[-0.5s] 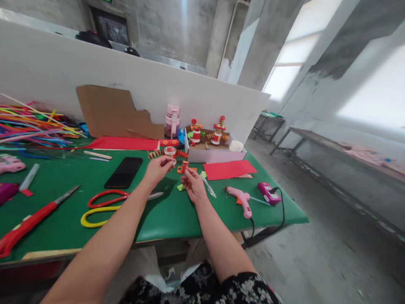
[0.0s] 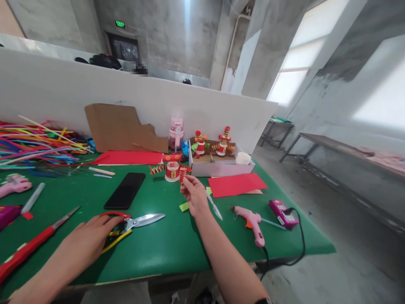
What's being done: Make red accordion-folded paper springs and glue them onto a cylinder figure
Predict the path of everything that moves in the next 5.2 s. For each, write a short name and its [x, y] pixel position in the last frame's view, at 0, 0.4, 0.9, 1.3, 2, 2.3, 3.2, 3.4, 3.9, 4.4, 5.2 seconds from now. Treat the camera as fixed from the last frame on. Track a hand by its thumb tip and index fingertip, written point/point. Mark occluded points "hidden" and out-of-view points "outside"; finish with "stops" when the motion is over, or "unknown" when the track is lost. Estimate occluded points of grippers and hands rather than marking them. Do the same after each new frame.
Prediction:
red accordion-folded paper spring: [184, 176] [200, 167] [184, 175] [175, 180] [172, 181] [173, 180] [161, 175] [161, 176] [163, 176] [161, 174] [165, 175]
scissors with red and yellow handles: [125, 226] [178, 221] [183, 215] stops
pink hot glue gun with orange trigger: [251, 220] [251, 220] [251, 220] [251, 220] [251, 220] [251, 220] [251, 220] [251, 220] [253, 217] [230, 203] [190, 187]
left hand: [102, 235]/[124, 222] [162, 227]/[177, 216] [171, 174]/[171, 175] [175, 181]/[174, 173] [174, 178]/[172, 170] [176, 186]/[176, 180] [165, 175]/[161, 175] [164, 174]/[164, 176] [165, 177]/[164, 176] [162, 174]/[163, 174] [167, 177]/[166, 177]
right hand: [183, 177]/[185, 177] [199, 171]/[202, 170] [185, 177]/[186, 176] [177, 182]/[177, 181] [174, 184]/[174, 185] [177, 181]/[174, 186] [248, 198]/[244, 200] [260, 215]/[261, 222] [252, 220]/[255, 227] [230, 202]/[222, 204] [184, 191]/[181, 201]

